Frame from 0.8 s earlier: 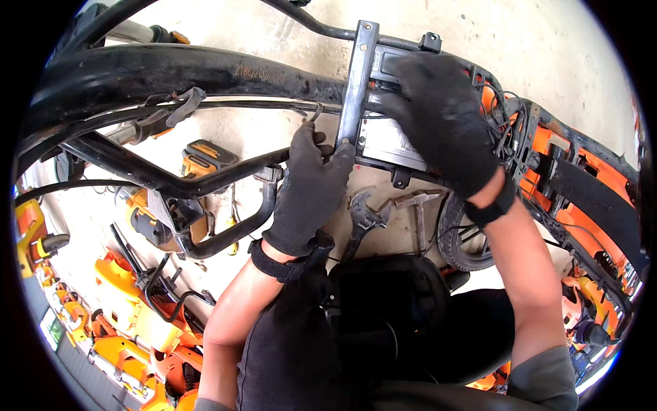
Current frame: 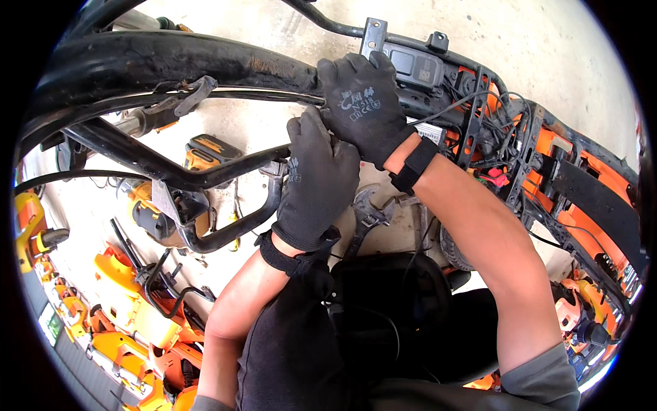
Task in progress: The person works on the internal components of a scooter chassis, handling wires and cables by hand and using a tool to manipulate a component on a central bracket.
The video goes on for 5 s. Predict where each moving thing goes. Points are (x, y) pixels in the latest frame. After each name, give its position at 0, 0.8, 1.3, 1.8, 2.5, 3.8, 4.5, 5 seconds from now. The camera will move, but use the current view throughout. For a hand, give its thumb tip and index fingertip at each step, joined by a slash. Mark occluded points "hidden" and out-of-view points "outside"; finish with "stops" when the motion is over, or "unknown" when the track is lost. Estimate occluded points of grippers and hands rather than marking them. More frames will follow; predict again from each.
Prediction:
thin black cable: (436, 114) (398, 132) (400, 105) (444, 111) (466, 103) (476, 109) (469, 108) (464, 115)
left hand: (339, 146)/(325, 114) (355, 160)/(346, 118) (374, 153)/(379, 113) (407, 137)/(401, 112) (396, 112)/(396, 90) (450, 67)/(454, 68) (433, 91)/(434, 86) (450, 109)/(447, 100)
right hand: (330, 98)/(333, 71) (427, 131)/(434, 116) (433, 98)/(430, 88) (478, 122)/(478, 115) (517, 137)/(516, 124) (541, 117)/(535, 91) (507, 135)/(502, 127) (473, 139)/(476, 136)

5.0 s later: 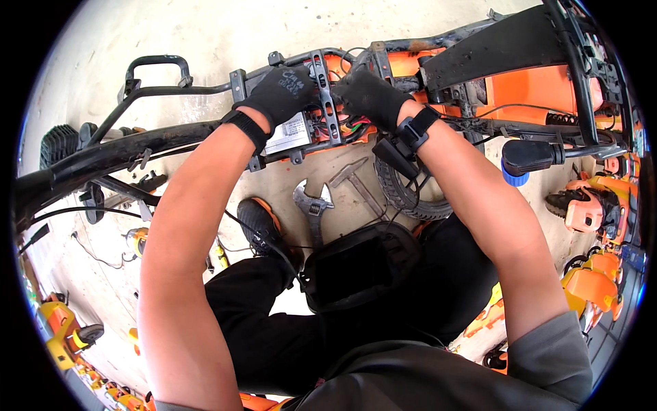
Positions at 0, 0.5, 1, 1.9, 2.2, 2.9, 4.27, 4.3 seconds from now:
thin black cable: (323, 92) (323, 96) (321, 94) (330, 100) (327, 102) (318, 97) (296, 87) (297, 86)
left hand: (310, 95)/(307, 91) (308, 97)/(308, 93) (283, 81)/(285, 76) (313, 103)/(314, 97) (316, 111)/(311, 96) (317, 98)/(313, 99) (314, 120)/(321, 99) (314, 120)/(321, 99)
right hand: (340, 104)/(343, 101) (347, 116)/(350, 116) (348, 121)/(354, 115) (346, 127)/(339, 121) (340, 126)/(334, 117) (328, 112)/(321, 95) (325, 123)/(322, 100) (324, 123)/(321, 100)

